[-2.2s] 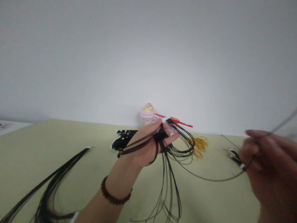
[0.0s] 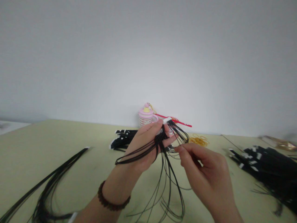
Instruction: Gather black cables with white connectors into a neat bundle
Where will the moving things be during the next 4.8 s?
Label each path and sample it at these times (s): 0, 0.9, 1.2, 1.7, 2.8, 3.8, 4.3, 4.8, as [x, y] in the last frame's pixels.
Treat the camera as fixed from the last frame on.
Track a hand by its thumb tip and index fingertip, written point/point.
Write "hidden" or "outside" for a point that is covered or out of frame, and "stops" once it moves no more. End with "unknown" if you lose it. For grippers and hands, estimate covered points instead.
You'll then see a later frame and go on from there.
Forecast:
left hand: [166, 122]/[166, 128] [162, 120]/[165, 126] [157, 119]/[159, 119] [164, 124]/[172, 123] [160, 121]/[163, 119] [161, 120]/[165, 123] [158, 121]/[166, 123] [162, 124]/[167, 123]
right hand: [181, 150]/[178, 160] [182, 147]/[181, 151] [180, 146]/[180, 150] [202, 138]/[201, 142] [187, 147]/[190, 145] [177, 149]/[172, 148] unknown

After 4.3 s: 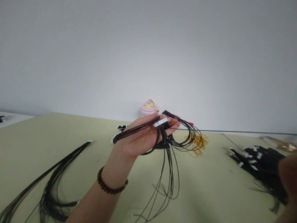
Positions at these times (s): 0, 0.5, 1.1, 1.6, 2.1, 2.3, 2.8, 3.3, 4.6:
black cable bundle with white connectors: [162, 128] [165, 130] [171, 136] [171, 137] [171, 136] [172, 139] [168, 134] [161, 126] [167, 129]
left hand: [159, 116]/[167, 118] [163, 119]/[168, 118] [173, 122]/[173, 127] unknown

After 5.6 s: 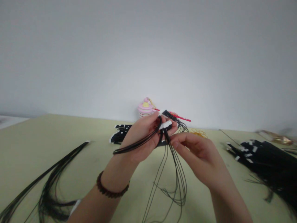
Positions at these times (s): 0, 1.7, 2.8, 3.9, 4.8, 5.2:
black cable bundle with white connectors: [166, 129] [167, 132] [169, 133] [168, 132] [170, 135] [174, 140]
left hand: [160, 113]/[169, 118] [164, 117]/[169, 120] [167, 116]/[169, 123] [166, 114]/[169, 123] [173, 116]/[175, 128] [179, 125]/[178, 140]
right hand: [174, 144]/[171, 146] [220, 139]/[221, 134] [184, 139]/[181, 145] [181, 139]/[178, 145] [182, 137]/[180, 143] [185, 138]/[180, 144]

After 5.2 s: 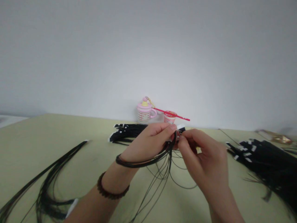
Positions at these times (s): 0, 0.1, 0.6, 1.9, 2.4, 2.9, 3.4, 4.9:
black cable bundle with white connectors: [172, 141] [172, 141] [171, 141] [168, 135] [162, 132] [158, 127] [164, 132] [162, 131]
left hand: [178, 126]/[176, 140] [178, 126]/[177, 140] [178, 124]/[173, 139] [169, 119]/[168, 129] [158, 117]/[162, 122] [155, 114]/[158, 112] [161, 115]/[162, 119] [162, 114]/[165, 120]
right hand: [183, 138]/[179, 144] [182, 137]/[178, 143] [181, 137]/[177, 142] [178, 137]/[173, 135] [209, 126]/[209, 126] [204, 137]/[210, 136] [168, 143]/[169, 147] unknown

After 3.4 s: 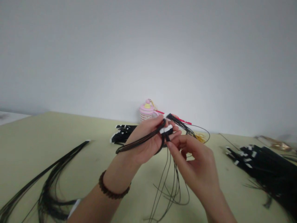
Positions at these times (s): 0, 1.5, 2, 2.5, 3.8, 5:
black cable bundle with white connectors: [167, 133] [165, 132] [172, 139] [173, 141] stops
left hand: [164, 117]/[166, 121] [165, 116]/[168, 122] [175, 119]/[175, 135] [177, 122]/[177, 138] [178, 125]/[175, 139] [177, 125]/[178, 138]

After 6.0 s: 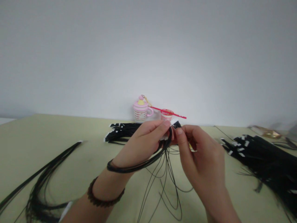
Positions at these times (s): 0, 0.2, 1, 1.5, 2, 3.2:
black cable bundle with white connectors: [167, 141] [168, 141] [167, 141] [168, 142] [154, 131] [157, 134]
left hand: [171, 123]/[169, 137] [172, 123]/[169, 138] [172, 120]/[169, 137] [175, 125]/[169, 140] [157, 112]/[157, 123] [154, 114]/[155, 123]
right hand: [180, 134]/[176, 136] [180, 134]/[177, 136] [180, 135]/[177, 138] [179, 134]/[176, 137] [181, 134]/[180, 135] [204, 122]/[207, 120]

